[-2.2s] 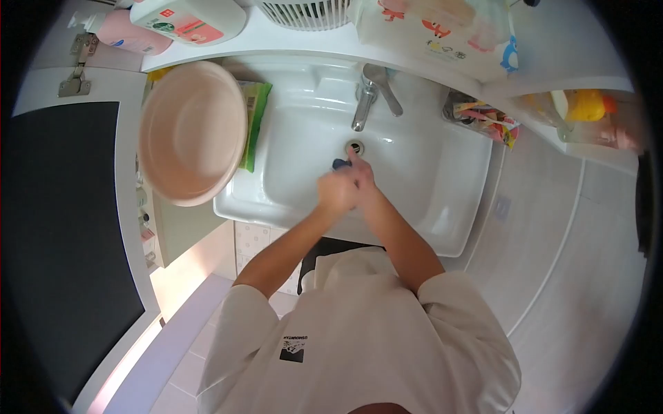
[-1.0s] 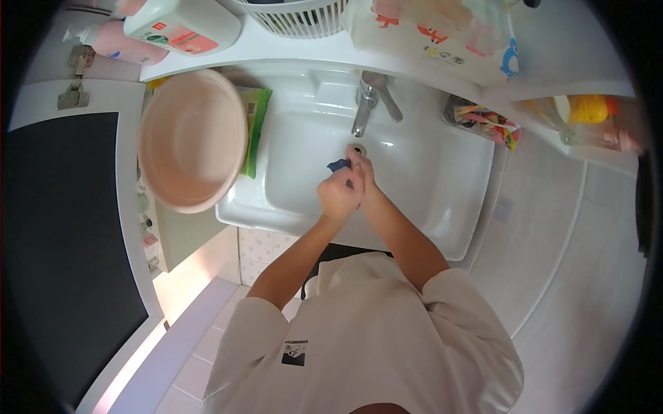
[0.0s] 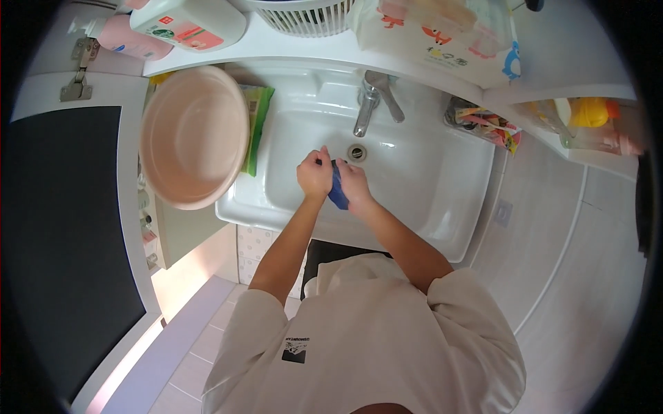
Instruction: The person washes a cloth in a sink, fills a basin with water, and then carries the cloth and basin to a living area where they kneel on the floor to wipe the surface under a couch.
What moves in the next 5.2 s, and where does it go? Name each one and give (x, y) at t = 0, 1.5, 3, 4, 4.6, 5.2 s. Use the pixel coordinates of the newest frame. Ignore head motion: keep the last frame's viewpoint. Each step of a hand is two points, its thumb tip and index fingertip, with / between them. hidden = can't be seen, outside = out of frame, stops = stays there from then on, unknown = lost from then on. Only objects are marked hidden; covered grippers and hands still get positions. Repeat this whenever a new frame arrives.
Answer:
blue cloth: (337, 187) (340, 164) (338, 200) (347, 168) (352, 158) (341, 165)
left hand: (321, 147)/(321, 162) (313, 149)/(311, 152) (343, 147)/(338, 160) (324, 145)/(336, 151) (354, 161)/(352, 164) (324, 152)/(346, 155)
right hand: (338, 159)/(332, 172) (371, 147)/(361, 147) (343, 161)/(331, 162) (360, 159)/(362, 148) (354, 151)/(347, 161) (344, 163)/(350, 148)

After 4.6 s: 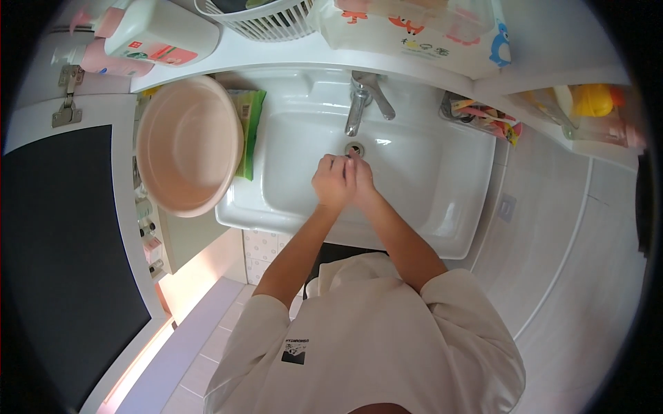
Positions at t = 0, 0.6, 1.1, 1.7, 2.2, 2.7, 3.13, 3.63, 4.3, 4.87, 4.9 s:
blue cloth: (348, 157) (337, 164) (340, 158) (344, 156) (352, 155) (349, 154) (346, 158) (317, 162) (310, 180) (324, 174) (326, 174)
left hand: (349, 160)/(347, 163) (320, 152)/(343, 154) (327, 153)/(343, 160) (343, 166)/(347, 155) (351, 161)/(352, 151) (345, 158)/(348, 150) (339, 166)/(342, 156) (309, 158)/(315, 154) (302, 186)/(311, 177) (316, 175)/(325, 167) (318, 175)/(328, 167)
right hand: (351, 150)/(343, 160) (339, 163)/(345, 147) (381, 159)/(381, 145) (392, 115)/(379, 100) (391, 111)/(380, 99) (390, 108)/(377, 96) (379, 157)/(381, 139) (360, 147)/(338, 143) (364, 184)/(345, 186) (375, 188)/(362, 189) (376, 187)/(363, 189)

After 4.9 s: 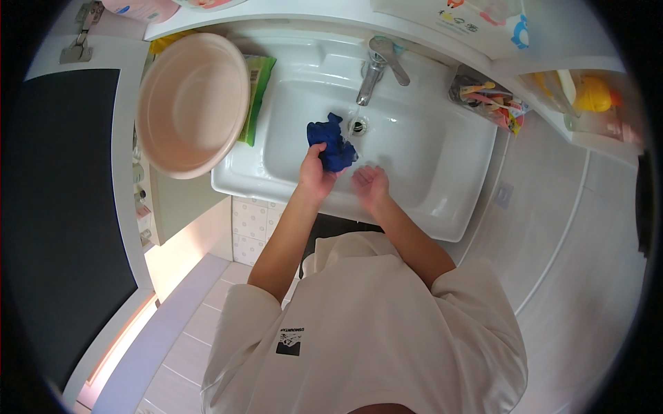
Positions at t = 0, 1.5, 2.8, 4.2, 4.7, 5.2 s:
blue cloth: (331, 144) (339, 135) (336, 149) (345, 139) (347, 125) (351, 142)
left hand: (324, 143)/(333, 137) (330, 129)/(342, 127) (325, 147)/(335, 147) (339, 139)/(343, 129) (346, 120)/(345, 134) (335, 125)/(342, 137)
right hand: (376, 165)/(364, 166) (370, 150)/(373, 132) (363, 149)/(366, 140) (367, 122)/(346, 123) (364, 126)/(351, 128) (364, 134)/(356, 137)

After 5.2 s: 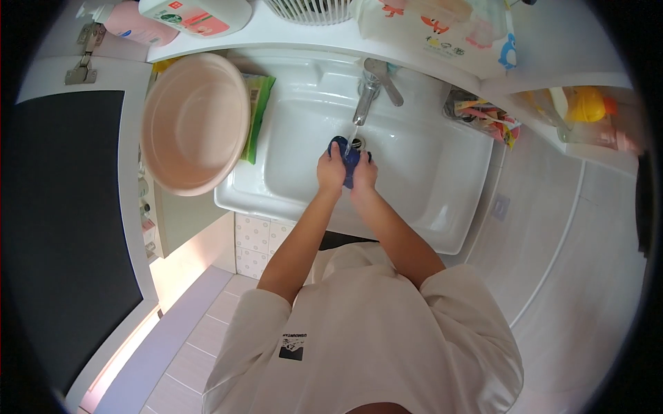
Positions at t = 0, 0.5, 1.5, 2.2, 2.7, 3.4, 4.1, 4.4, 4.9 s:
blue cloth: (349, 159) (347, 161) (351, 159) (351, 163) (352, 165) (357, 154) (350, 145) (353, 141) (348, 145)
left hand: (334, 143)/(341, 154) (333, 153)/(350, 153) (340, 154)/(349, 156) (341, 168)/(348, 167) (325, 161)/(333, 162) (311, 148)/(321, 151) (277, 139)/(293, 139) (294, 139)/(309, 147) (355, 160)/(348, 138)
right hand: (362, 150)/(354, 154) (368, 156)/(358, 154) (360, 147)/(355, 147) (359, 144)/(350, 142) (361, 163)/(360, 149) (401, 150)/(401, 140) (420, 145)/(415, 134) (405, 141)/(402, 139) (354, 166)/(352, 154)

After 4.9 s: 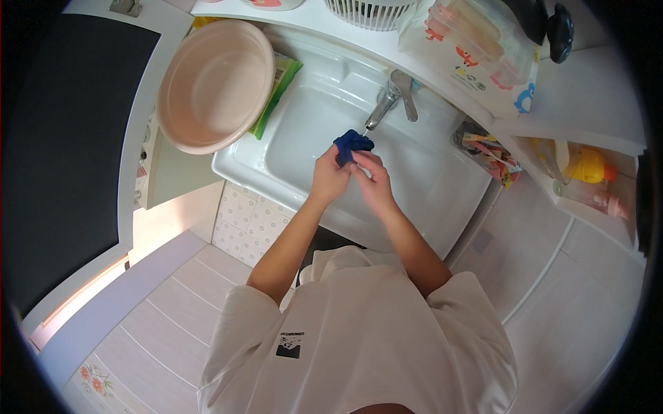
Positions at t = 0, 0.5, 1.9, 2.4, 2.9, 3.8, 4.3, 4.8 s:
blue cloth: (352, 145) (353, 147) (357, 161) (354, 161) (312, 171) (321, 167) (353, 149) (351, 147)
left hand: (355, 161)/(353, 138) (339, 145)/(349, 138) (355, 154)/(363, 155) (353, 153)/(360, 157) (305, 157)/(314, 162) (303, 169)/(316, 165) (339, 150)/(347, 140) (341, 146)/(349, 136)
right hand: (353, 166)/(353, 155) (368, 146)/(369, 133) (364, 141)/(361, 135) (399, 132)/(393, 131) (358, 156)/(354, 156) (331, 182)/(329, 156) (377, 153)/(382, 141) (406, 143)/(412, 116)

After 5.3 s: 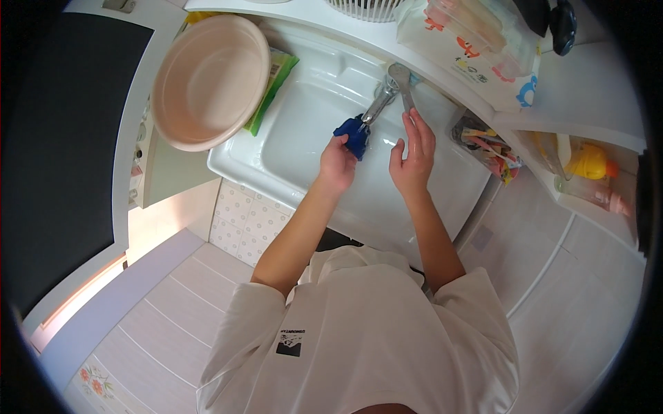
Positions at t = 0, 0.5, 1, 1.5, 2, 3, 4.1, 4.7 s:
blue cloth: (353, 136) (358, 144) (350, 152) (353, 144) (355, 150) (347, 147) (354, 154) (357, 140)
left hand: (344, 135)/(354, 125) (343, 136)/(357, 132) (333, 131)/(348, 133) (343, 131)/(346, 144) (343, 131)/(345, 144) (330, 125)/(344, 127) (327, 143)/(329, 144) (335, 128)/(353, 126)
right hand: (404, 142)/(407, 114) (372, 133)/(361, 136) (362, 137)/(358, 135) (364, 134)/(354, 143) (361, 136)/(353, 139) (348, 153)/(347, 149) (355, 159)/(355, 151) (382, 161)/(377, 146)

